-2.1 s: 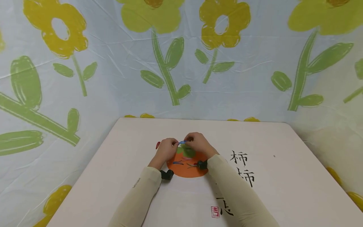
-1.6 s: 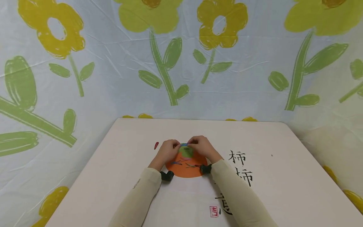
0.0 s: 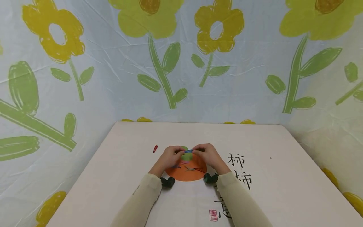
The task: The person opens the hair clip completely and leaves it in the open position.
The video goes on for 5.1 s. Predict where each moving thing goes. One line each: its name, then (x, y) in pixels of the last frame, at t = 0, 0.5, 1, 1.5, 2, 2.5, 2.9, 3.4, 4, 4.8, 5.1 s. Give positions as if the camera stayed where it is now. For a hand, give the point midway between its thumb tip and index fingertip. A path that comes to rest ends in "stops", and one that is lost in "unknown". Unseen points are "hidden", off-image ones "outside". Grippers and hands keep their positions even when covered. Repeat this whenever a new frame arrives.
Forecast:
blue snap hair clip: (188, 151) (189, 152) (189, 153) (189, 153) (189, 153) (190, 153) (190, 154) (193, 157) (195, 160) (197, 161) (197, 162)
left hand: (186, 152) (186, 153) (186, 154) (186, 154) (186, 154) (187, 155) (189, 158) (192, 160) (193, 163) stops
right hand: (193, 152) (193, 153) (193, 154) (193, 154) (193, 154) (194, 153) (195, 153) (197, 155) (200, 158) (202, 160) (202, 161)

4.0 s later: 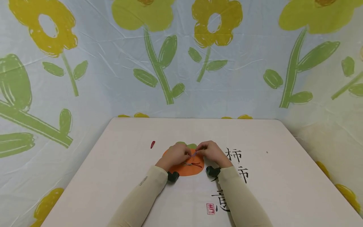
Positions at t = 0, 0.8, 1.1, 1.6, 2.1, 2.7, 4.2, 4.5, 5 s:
left hand: (190, 158) (192, 158) (193, 159) (191, 158) (190, 157) (188, 155) (171, 150) (167, 150) (161, 148)
right hand: (197, 153) (199, 155) (200, 155) (200, 155) (200, 154) (199, 153) (181, 145) (177, 144) (172, 142)

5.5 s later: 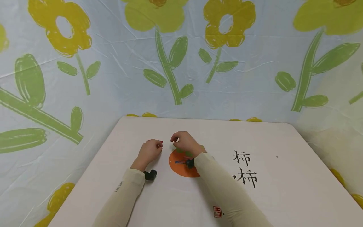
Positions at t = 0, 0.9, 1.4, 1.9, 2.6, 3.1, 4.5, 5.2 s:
red snap hair clip: (161, 144) (160, 144) (160, 144) (161, 144) (160, 145) (160, 145) (164, 144) (170, 143)
right hand: (173, 143) (165, 144) (164, 143) (163, 145) (161, 147) (162, 146) (168, 144) (173, 143)

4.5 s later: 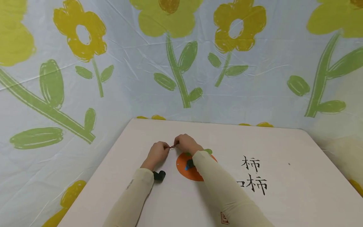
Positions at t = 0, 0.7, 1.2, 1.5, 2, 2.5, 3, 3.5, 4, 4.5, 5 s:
red snap hair clip: (172, 147) (178, 146) (182, 145) (185, 145) (190, 147) (195, 148) (199, 150) (200, 150) stops
left hand: (169, 150) (175, 148) (180, 147) (182, 147) (187, 148) (193, 149) (196, 151) (197, 151) (198, 152) stops
right hand: (176, 147) (181, 146) (186, 145) (189, 146) (194, 147) (200, 149) (203, 151) (204, 152) stops

